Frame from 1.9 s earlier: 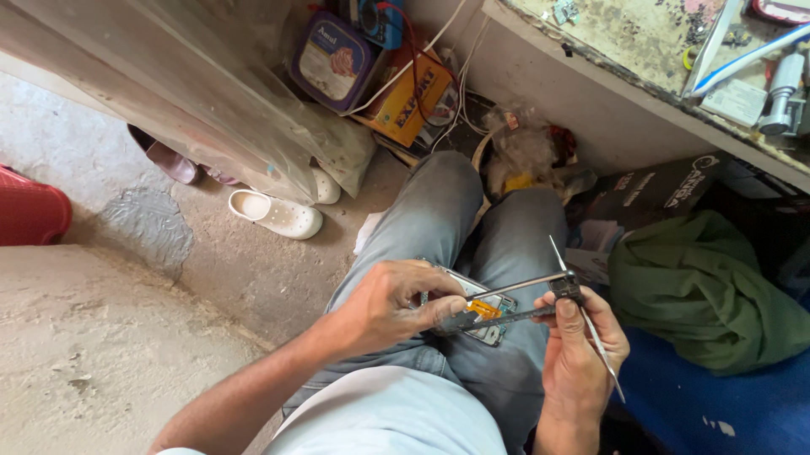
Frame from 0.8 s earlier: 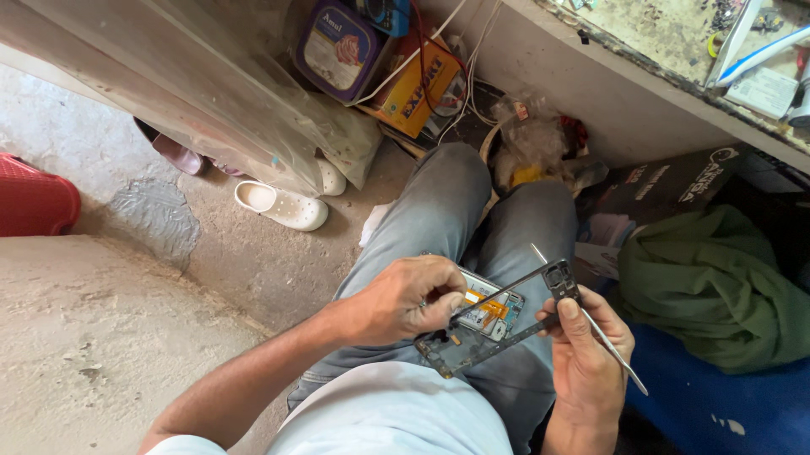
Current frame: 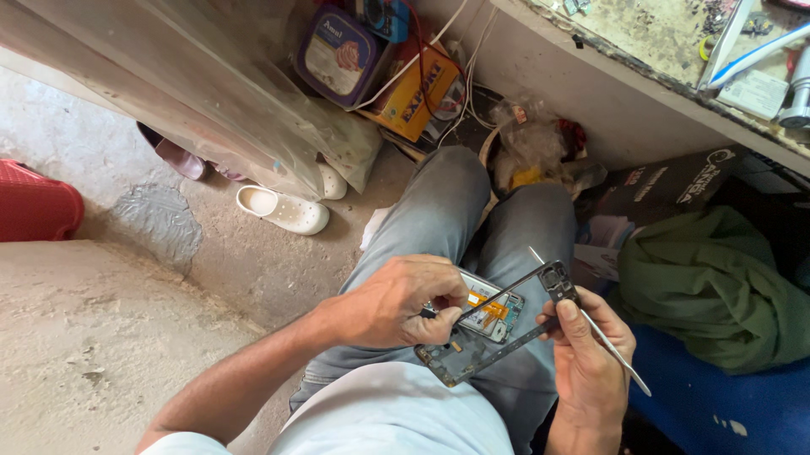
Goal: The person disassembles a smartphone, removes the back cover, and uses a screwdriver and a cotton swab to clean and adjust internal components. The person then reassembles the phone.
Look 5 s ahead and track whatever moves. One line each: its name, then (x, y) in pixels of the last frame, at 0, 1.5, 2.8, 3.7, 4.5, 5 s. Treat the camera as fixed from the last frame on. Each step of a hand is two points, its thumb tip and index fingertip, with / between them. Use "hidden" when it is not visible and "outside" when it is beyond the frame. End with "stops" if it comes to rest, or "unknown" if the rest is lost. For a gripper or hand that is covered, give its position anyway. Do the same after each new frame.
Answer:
black phone back frame: (499, 325) (489, 329) (507, 332) (506, 335) (458, 282) (441, 262)
thin metal pry tool: (591, 322) (579, 320) (600, 321) (597, 321) (568, 313) (524, 338)
left hand: (450, 315)/(453, 304) (447, 313)/(443, 310) (487, 19)/outside (486, 16)/outside (411, 268)/(422, 259) (399, 242)/(412, 239)
right hand: (570, 307)/(566, 291) (561, 309)/(553, 293) (588, 310)/(575, 294) (586, 311)/(571, 294) (565, 314)/(548, 284) (530, 341)/(517, 339)

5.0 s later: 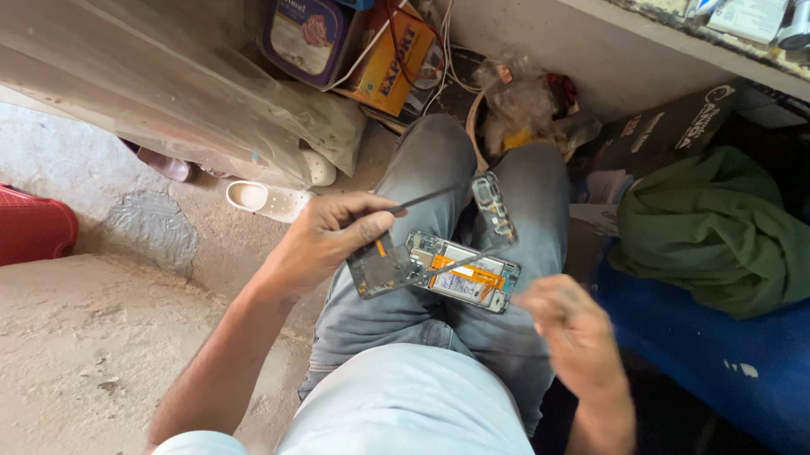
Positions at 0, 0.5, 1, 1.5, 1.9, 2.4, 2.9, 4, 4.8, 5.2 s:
black phone back frame: (433, 236) (432, 238) (470, 261) (486, 257) (505, 248) (481, 292) (479, 296) (467, 301) (454, 308) (459, 307)
thin metal pry tool: (525, 303) (481, 282) (543, 314) (524, 309) (497, 332) (491, 276) (496, 278) (477, 279) (476, 277) (481, 273)
small orange flex cable: (482, 276) (475, 272) (561, 310) (518, 301) (481, 272) (477, 274) (466, 272) (452, 273) (461, 274) (461, 276)
left hand: (387, 220)/(402, 216) (392, 221)/(405, 220) (443, 261)/(449, 238) (463, 282)/(472, 265) (474, 294)/(480, 278) (464, 288)/(463, 284) (446, 255)/(454, 253) (448, 257)/(448, 264) (447, 256)/(451, 271) (445, 282)/(458, 273)
right hand: (531, 306)/(519, 304) (493, 295)/(495, 283) (549, 311)/(541, 302) (517, 301)/(504, 296) (489, 287)/(477, 278) (481, 290)/(484, 281) (475, 286)/(477, 273) (462, 277)/(474, 270) (463, 275)/(474, 264) (470, 270)/(478, 260)

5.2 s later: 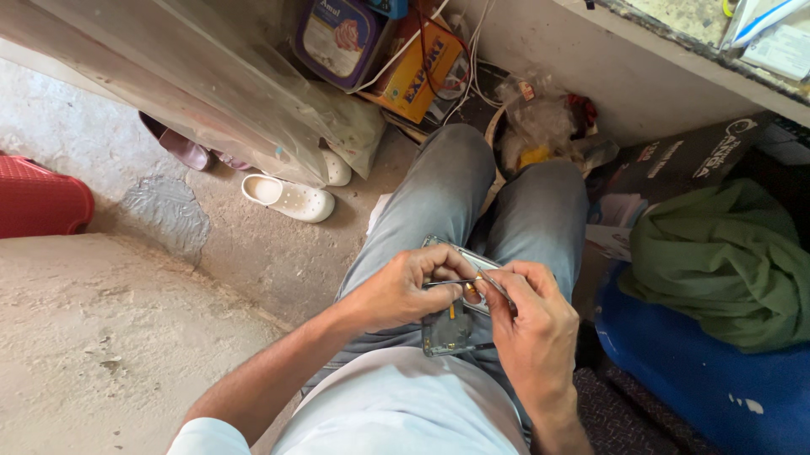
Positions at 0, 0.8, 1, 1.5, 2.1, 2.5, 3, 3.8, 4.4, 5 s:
black phone back frame: (468, 318) (479, 313) (479, 313) (480, 301) (467, 289) (460, 293) (460, 292) (461, 292) stops
thin metal pry tool: (494, 286) (482, 293) (475, 299) (575, 298) (549, 316) (541, 319) (548, 319) (552, 316) (548, 319) (555, 311)
small orange flex cable: (473, 287) (466, 280) (474, 276) (509, 290) (545, 280) (541, 281) (530, 292) (510, 301) (501, 293) (502, 289)
left hand: (455, 292)/(469, 284) (462, 285)/(468, 278) (464, 285)/(467, 282) (454, 273)/(461, 271) (489, 301)/(488, 276) (529, 304)/(524, 281) (510, 307)/(507, 286) (497, 292)/(499, 286) (495, 295)/(489, 284) (492, 292)/(487, 282)
right hand: (482, 282)/(491, 272) (478, 292)/(484, 278) (480, 294)/(481, 279) (526, 285)/(524, 280) (561, 278)/(546, 277) (556, 280)/(542, 277) (557, 291)/(530, 283) (523, 298)/(514, 294) (511, 298)/(505, 292) (504, 302)/(504, 284)

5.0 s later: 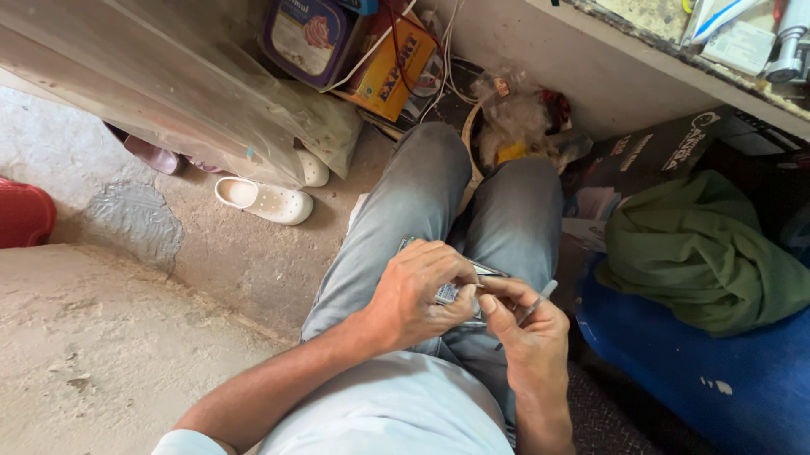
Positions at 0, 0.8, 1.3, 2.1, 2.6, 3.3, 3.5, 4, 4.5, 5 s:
black phone back frame: (445, 296) (401, 289) stops
thin metal pry tool: (532, 307) hidden hidden hidden (436, 315) (636, 416) (628, 397) outside (477, 393) (397, 323)
flat board with plastic bag and blue box: hidden outside outside outside outside outside outside outside outside (694, 392)
left hand: (470, 293)/(465, 283) (392, 299)/(398, 285) (401, 292)/(403, 280) (453, 300)/(457, 294) (435, 249)/(438, 240) outside/(763, 437) (751, 451)/(725, 416) outside (589, 431)/(584, 435) (485, 309)/(490, 317)
right hand: (483, 301)/(482, 283) (461, 312)/(466, 286) (516, 317)/(523, 297) (455, 301)/(455, 294) (583, 409)/(606, 395) outside/(641, 445) outside/(624, 422) outside/(607, 428) outside outside/(715, 422)

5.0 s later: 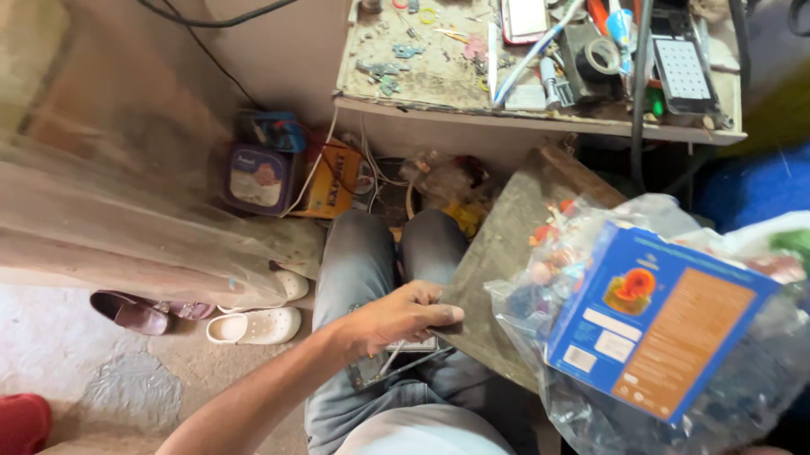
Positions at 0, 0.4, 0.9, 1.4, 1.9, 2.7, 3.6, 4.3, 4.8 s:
black phone back frame: (395, 360) (395, 360) (395, 360) (395, 360) (395, 360) (395, 360) (395, 360) (395, 360) (413, 338)
thin metal pry tool: (392, 355) (353, 331) (304, 287) (306, 249) hidden hidden (346, 190) (313, 340) (338, 340)
flat board with plastic bag and blue box: (626, 316) (558, 264) (502, 242) (463, 190) (469, 166) (473, 175) (468, 190) stops
left hand: (454, 316)/(463, 323) (419, 278)/(418, 287) (384, 248)/(384, 243) (387, 202)/(379, 217) (405, 201)/(394, 177) (427, 205)/(416, 205) (368, 183)/(362, 175) (335, 335)/(327, 327) (360, 333)/(354, 333)
right hand: (719, 380)/(689, 350) (638, 324)/(612, 296) (552, 312)/(554, 285) (516, 216)/(505, 202) (503, 165)/(504, 143) (502, 175)/(510, 171) (494, 193)/(506, 196) (524, 312)/(523, 307) (431, 337)/(430, 321)

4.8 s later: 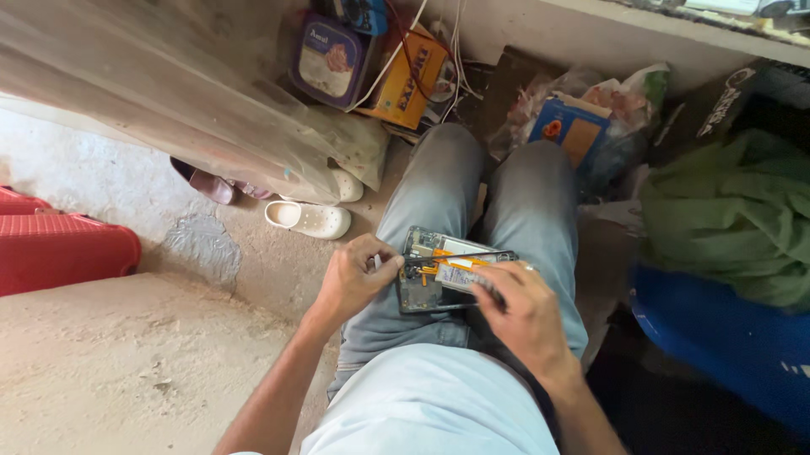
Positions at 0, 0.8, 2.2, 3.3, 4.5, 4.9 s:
opened smartphone body with exposed battery: (459, 264) (456, 260) (533, 249) (517, 305) stops
thin metal pry tool: (377, 262) (380, 255) (343, 234) (412, 239) (407, 240) (407, 245)
left hand: (400, 261)/(394, 259) (403, 255)/(398, 254) (419, 232)/(415, 226) (503, 272)/(508, 241) (497, 260)/(499, 246) (495, 260)/(496, 236)
right hand: (475, 288)/(480, 271) (490, 241)/(498, 224) (559, 251)/(549, 243) (553, 312)/(564, 289) (547, 283)/(557, 261) (548, 283)/(555, 260)

